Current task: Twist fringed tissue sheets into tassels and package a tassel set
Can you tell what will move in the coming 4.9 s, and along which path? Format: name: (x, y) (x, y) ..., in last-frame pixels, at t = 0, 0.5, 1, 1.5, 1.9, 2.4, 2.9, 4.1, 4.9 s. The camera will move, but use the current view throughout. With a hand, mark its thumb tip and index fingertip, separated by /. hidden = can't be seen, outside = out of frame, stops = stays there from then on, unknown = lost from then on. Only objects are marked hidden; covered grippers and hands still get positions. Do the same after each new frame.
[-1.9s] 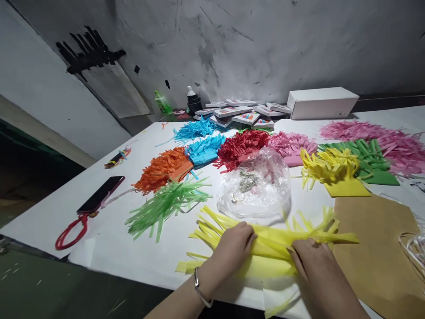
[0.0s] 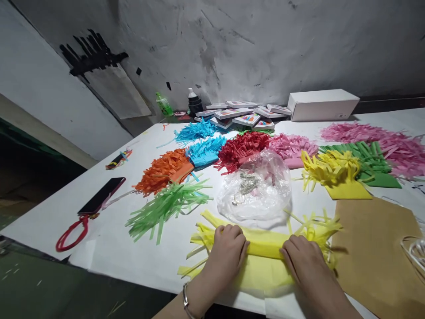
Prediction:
yellow fringed tissue sheet: (266, 245) (262, 244) (266, 252) (261, 252) (258, 252) (266, 252) (265, 249) (254, 233) hidden
left hand: (245, 241)/(246, 249) (255, 249)/(254, 241) (249, 252)/(248, 259) (253, 253)/(253, 258) (255, 254)/(254, 259) (250, 251)/(251, 254) (267, 263)/(261, 266) (260, 236)/(258, 249) (234, 204)/(238, 208)
right hand: (286, 248)/(287, 258) (273, 253)/(269, 264) (292, 252)/(282, 261) (275, 257)/(272, 271) (269, 255)/(265, 268) (281, 245)/(279, 255) (276, 249)/(267, 258) unknown

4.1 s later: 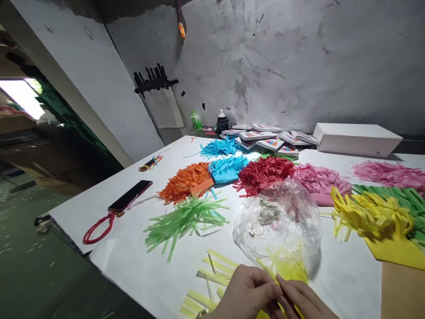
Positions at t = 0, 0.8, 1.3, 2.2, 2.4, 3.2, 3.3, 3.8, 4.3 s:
yellow fringed tissue sheet: (279, 282) hidden hidden (281, 303) (281, 306) (280, 310) (280, 310) (269, 313) (220, 227)
yellow fringed tissue sheet: outside outside outside outside outside outside outside outside (242, 291)
small twist tie: hidden hidden (260, 226) (279, 301) (280, 306) (280, 315) (280, 316) hidden hidden
left hand: (289, 289)/(282, 305) (253, 233)/(256, 239) (257, 232)/(262, 235) (278, 302)/(278, 304) (272, 305)/(280, 309) (275, 318)/(281, 313) (274, 313)/(276, 317) (249, 300)/(252, 315) (194, 238)/(192, 238)

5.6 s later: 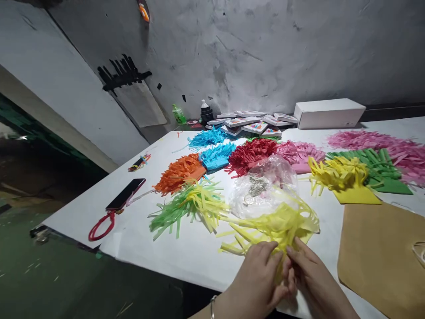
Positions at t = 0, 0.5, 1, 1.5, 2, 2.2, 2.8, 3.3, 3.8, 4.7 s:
yellow fringed tissue sheet: (279, 230) (288, 247) (282, 255) (283, 267) (278, 269) (280, 270) (278, 273) (273, 279) (272, 273) (275, 273)
left hand: (284, 284)/(286, 259) (257, 265)/(266, 273) (245, 281)/(259, 286) (278, 293)/(287, 292) (254, 271)/(263, 270) (252, 272)/(262, 271) (257, 273)/(267, 260) (260, 290)/(268, 291) (252, 265)/(255, 273) (254, 269)/(257, 277)
right hand: (283, 244)/(281, 242) (320, 229)/(321, 229) (305, 282)/(292, 259) (314, 292)/(293, 286) (292, 261)/(288, 257) (301, 257)/(295, 248) (295, 286)/(281, 281) (287, 297)/(282, 284) (293, 261)/(291, 265) (294, 265)/(292, 273)

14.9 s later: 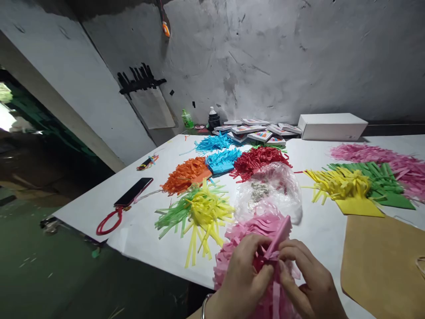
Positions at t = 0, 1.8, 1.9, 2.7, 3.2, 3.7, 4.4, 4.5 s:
stack of pink fringed tissue: (264, 253) (302, 138) (303, 155) (307, 161) stops
pink fringed tissue sheet: hidden hidden hidden (337, 256) (369, 257) (285, 259) stops
left hand: (267, 264)/(275, 251) (308, 146)/(306, 142) (311, 157)/(309, 154) (331, 246)/(311, 242) (342, 316)/(336, 294) (246, 260)/(251, 243) (278, 279)/(286, 284) (278, 279)/(286, 285)

